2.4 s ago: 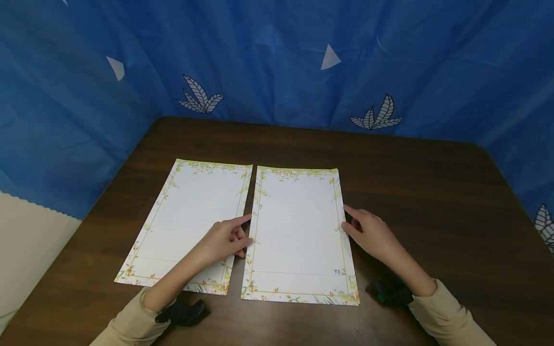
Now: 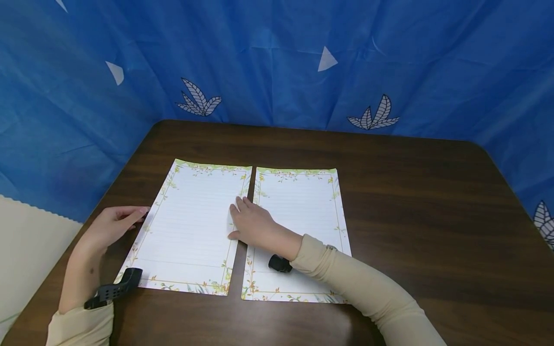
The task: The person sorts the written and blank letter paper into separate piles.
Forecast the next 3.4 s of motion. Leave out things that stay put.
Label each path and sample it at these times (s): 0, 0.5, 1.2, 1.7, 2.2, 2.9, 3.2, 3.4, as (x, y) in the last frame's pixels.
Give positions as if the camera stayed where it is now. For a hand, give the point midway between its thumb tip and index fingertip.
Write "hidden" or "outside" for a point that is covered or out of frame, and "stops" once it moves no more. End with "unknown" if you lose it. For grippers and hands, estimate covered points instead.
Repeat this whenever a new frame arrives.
blank floral letter paper: (193, 223) (194, 224) (193, 222) (191, 222) (190, 218) (189, 202) (193, 196) (212, 184)
left hand: (142, 211) (144, 212) (142, 212) (143, 212) (145, 211) (135, 207) (140, 202) (154, 194)

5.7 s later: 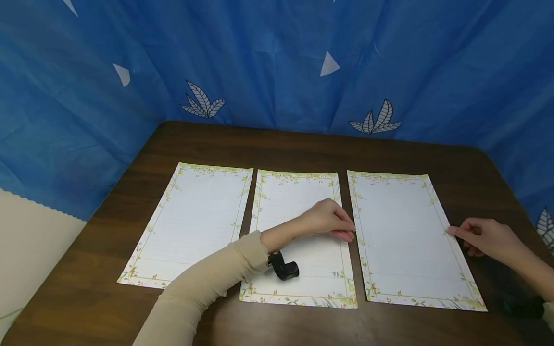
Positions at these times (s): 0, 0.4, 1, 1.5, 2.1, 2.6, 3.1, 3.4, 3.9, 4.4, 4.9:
blank floral letter paper: (195, 224) (195, 224) (195, 224) (195, 224) (195, 224) (192, 222) (193, 222) (195, 222) (192, 222) (188, 213) (187, 205)
left hand: (352, 231) (249, 196) (142, 202) (143, 206) (146, 209) (147, 212) (147, 212) (150, 213) (147, 215) (136, 212) (135, 208)
right hand: (458, 237) (440, 204) (285, 190) (224, 202) (224, 215) unknown

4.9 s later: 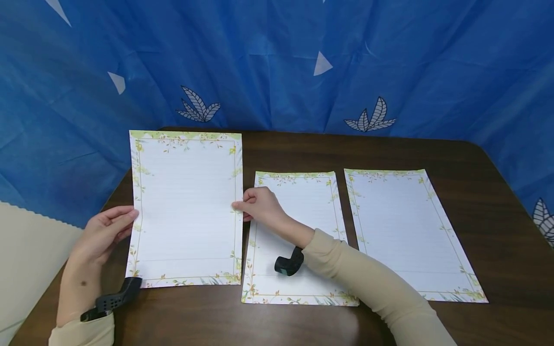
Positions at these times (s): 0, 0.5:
blank floral letter paper: (186, 209) (203, 193)
left hand: (134, 214) (144, 202)
right hand: (236, 209) (255, 197)

